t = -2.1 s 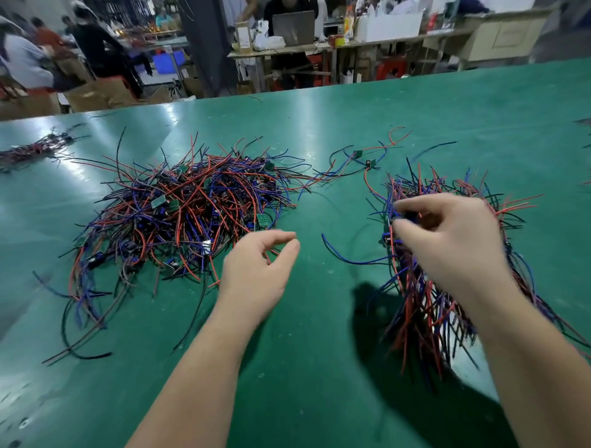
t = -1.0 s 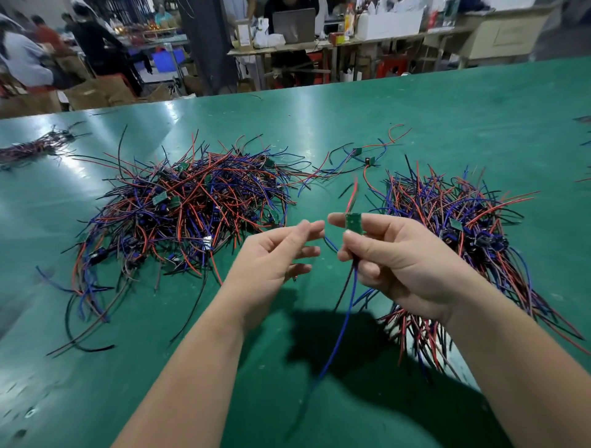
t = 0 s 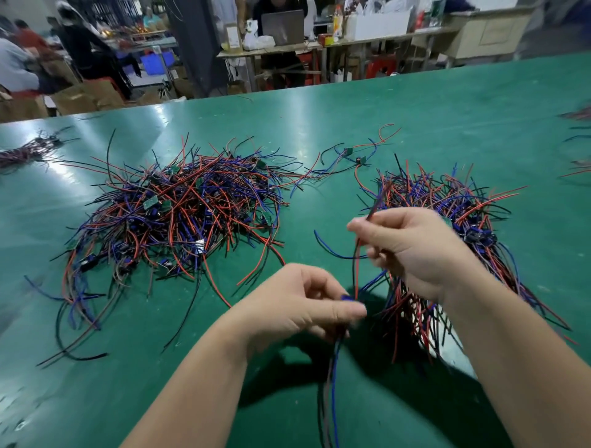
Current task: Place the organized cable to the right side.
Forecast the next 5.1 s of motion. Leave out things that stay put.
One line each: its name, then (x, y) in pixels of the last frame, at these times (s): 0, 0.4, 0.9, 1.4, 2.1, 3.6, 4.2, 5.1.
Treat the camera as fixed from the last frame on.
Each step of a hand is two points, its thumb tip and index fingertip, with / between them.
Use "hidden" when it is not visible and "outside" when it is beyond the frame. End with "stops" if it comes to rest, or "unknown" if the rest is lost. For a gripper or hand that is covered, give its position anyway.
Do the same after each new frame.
small circuit board with colored wires: (348, 303) (352, 337) (306, 244) (359, 254) (335, 281) hidden hidden hidden
small circuit board with colored wires: hidden hidden hidden hidden hidden (328, 236) (307, 247) (350, 311)
left hand: (371, 319)/(351, 311) (369, 347)/(389, 337) (337, 243)/(305, 246) (321, 258)/(357, 254) (342, 275)/(333, 275) (309, 230)/(333, 262) (305, 234)/(307, 209) (368, 326)/(369, 310)
right hand: (348, 226)/(355, 233) (423, 174)/(398, 183) (334, 249)/(317, 243) (355, 229)/(346, 233) (442, 181)/(453, 167) (323, 266)/(306, 266) (349, 209)/(331, 225) (434, 172)/(440, 175)

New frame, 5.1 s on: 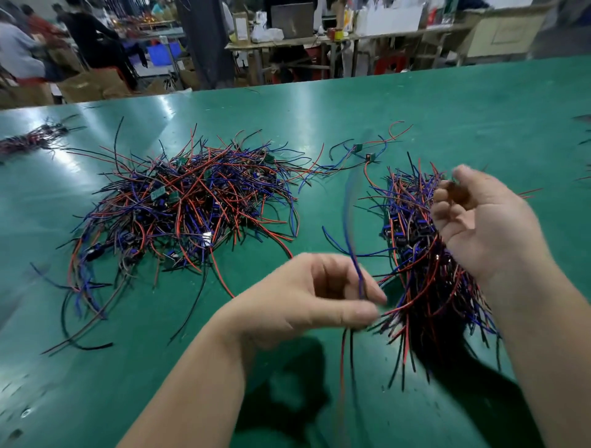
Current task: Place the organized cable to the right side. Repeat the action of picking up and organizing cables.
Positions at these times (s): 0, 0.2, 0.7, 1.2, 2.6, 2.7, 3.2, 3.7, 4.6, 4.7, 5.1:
small circuit board with colored wires: (362, 309) (313, 225) (349, 245) (365, 326) hidden hidden hidden hidden hidden hidden hidden
small circuit board with colored wires: hidden hidden hidden hidden hidden hidden hidden (232, 210) (322, 213) (315, 218) (308, 230)
left hand: (381, 326)/(382, 309) (327, 237)/(302, 231) (356, 249)/(338, 232) (369, 338)/(387, 325) (221, 235)/(223, 230) (219, 234)/(226, 226) (220, 228)/(224, 226) (220, 200)/(217, 187) (309, 215)/(336, 248) (294, 209)/(325, 227) (309, 212)/(303, 190)
right hand: (450, 169)/(457, 173) (361, 237)/(356, 227) (357, 236)/(346, 231) (409, 180)/(406, 186) (425, 200)/(419, 190) (413, 201)/(405, 194) (369, 225)/(360, 226) (355, 238)/(343, 238) (371, 208)/(361, 209) (365, 224)/(356, 216) (356, 232)/(343, 230)

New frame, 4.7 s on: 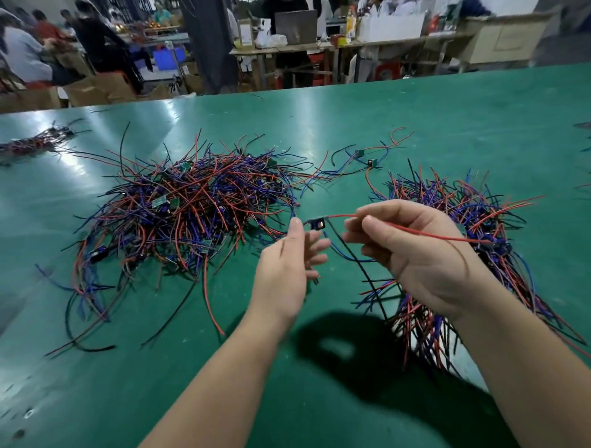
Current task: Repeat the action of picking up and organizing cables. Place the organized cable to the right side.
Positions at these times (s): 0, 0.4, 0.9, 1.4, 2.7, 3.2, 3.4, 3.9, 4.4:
small circuit board with colored wires: (317, 224) (310, 236) (375, 243) (364, 315) (367, 297) (337, 267) (341, 251) (435, 222) (435, 222)
left hand: (296, 215)/(326, 233) (310, 218)/(305, 196) (337, 226)/(360, 232) (384, 323)/(388, 311) (369, 299)/(365, 294) (337, 261)/(335, 261) (341, 250)/(345, 248) (229, 248)/(224, 247) (380, 286)/(375, 287)
right hand: (366, 231)/(357, 223) (357, 238)/(344, 236) (371, 224)/(372, 224) (398, 210)/(396, 209) (365, 231)/(367, 242) (396, 201)/(407, 178) (332, 268)/(329, 243) (397, 229)/(412, 190) (366, 221)/(347, 219)

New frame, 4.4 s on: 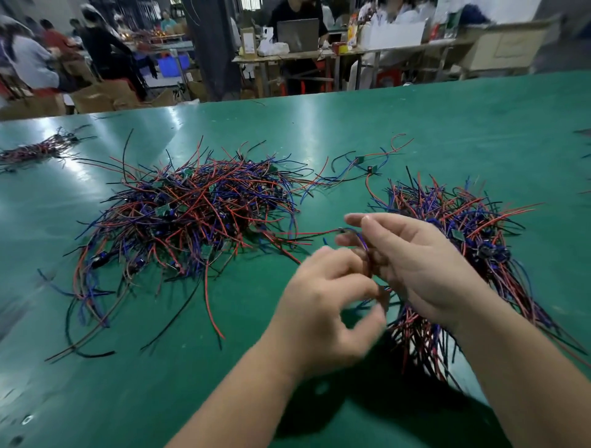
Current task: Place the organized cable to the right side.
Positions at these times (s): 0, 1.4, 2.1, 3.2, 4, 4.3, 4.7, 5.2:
small circuit board with colored wires: (369, 261) (350, 264) (370, 333) (366, 299) (410, 208) hidden hidden hidden
left hand: (377, 293)/(373, 294) (362, 276)/(367, 270) (383, 342)/(404, 325) (372, 302)/(367, 281) (266, 236)/(270, 234) (237, 267)/(216, 261) (220, 223)/(197, 209) (269, 220)/(273, 199)
right hand: (364, 228)/(345, 225) (356, 263)/(353, 258) (472, 177)/(473, 189) (389, 214)/(389, 214) (402, 198)/(402, 187) (423, 204)/(424, 183) (394, 222)/(386, 205) (363, 239)/(352, 215)

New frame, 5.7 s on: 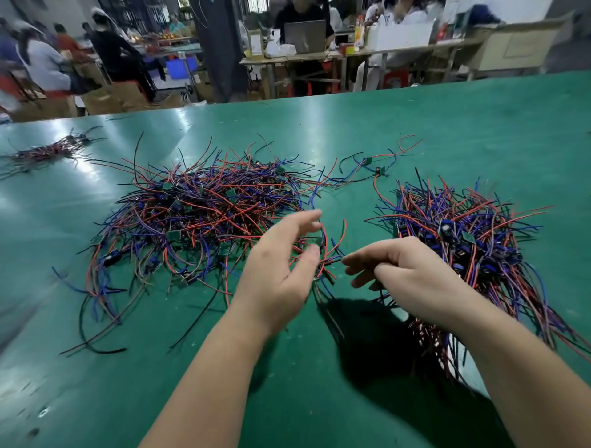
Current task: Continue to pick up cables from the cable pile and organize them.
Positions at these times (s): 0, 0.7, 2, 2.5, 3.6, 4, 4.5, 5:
small circuit board with colored wires: (319, 249) (381, 194) (360, 264) hidden (352, 168) stops
small circuit board with colored wires: hidden hidden hidden (314, 246) (375, 165) (353, 259) (358, 255) (367, 269)
left hand: (316, 246)/(320, 207) (231, 234)/(174, 196) (348, 251)/(340, 217) (319, 272)/(316, 255) (261, 255)/(282, 253) (350, 252)/(356, 259) (371, 270)/(369, 272) (371, 273)/(378, 289)
right hand: (380, 268)/(337, 265) (429, 229)/(431, 217) (340, 233)/(328, 245) (376, 90)/(370, 73) (382, 156)/(360, 153) (352, 248)/(344, 247) (357, 245)/(362, 250) (358, 246)/(368, 252)

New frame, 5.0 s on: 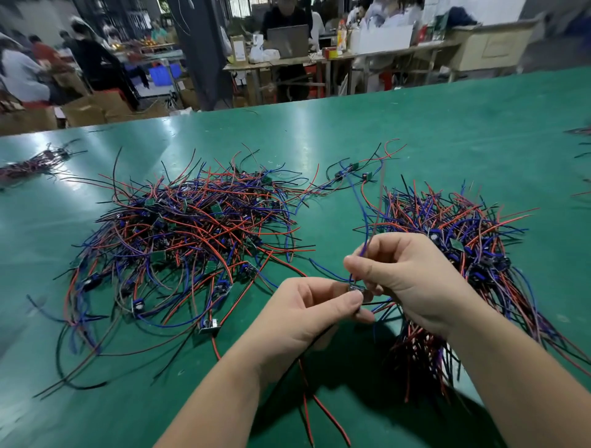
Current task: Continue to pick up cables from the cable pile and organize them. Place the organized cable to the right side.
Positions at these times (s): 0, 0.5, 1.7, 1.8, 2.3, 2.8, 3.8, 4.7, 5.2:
small circuit board with colored wires: (356, 289) (361, 324) (316, 260) (317, 261) (322, 265) (368, 267) (345, 282) (337, 142) (300, 167)
left hand: (360, 292)/(368, 308) (364, 338)/(363, 341) (333, 275)/(310, 266) (335, 275)/(317, 269) (334, 275)/(327, 265) (344, 277)/(363, 260) (354, 291)/(329, 251) (271, 265)/(280, 254) (277, 296)/(291, 269)
right hand: (346, 266)/(356, 270) (439, 191)/(445, 189) (322, 308)/(303, 236) (335, 304)/(305, 236) (320, 282)/(326, 244) (367, 241)/(358, 227) (370, 250)/(362, 237) (367, 139)/(363, 130) (316, 260)/(303, 257)

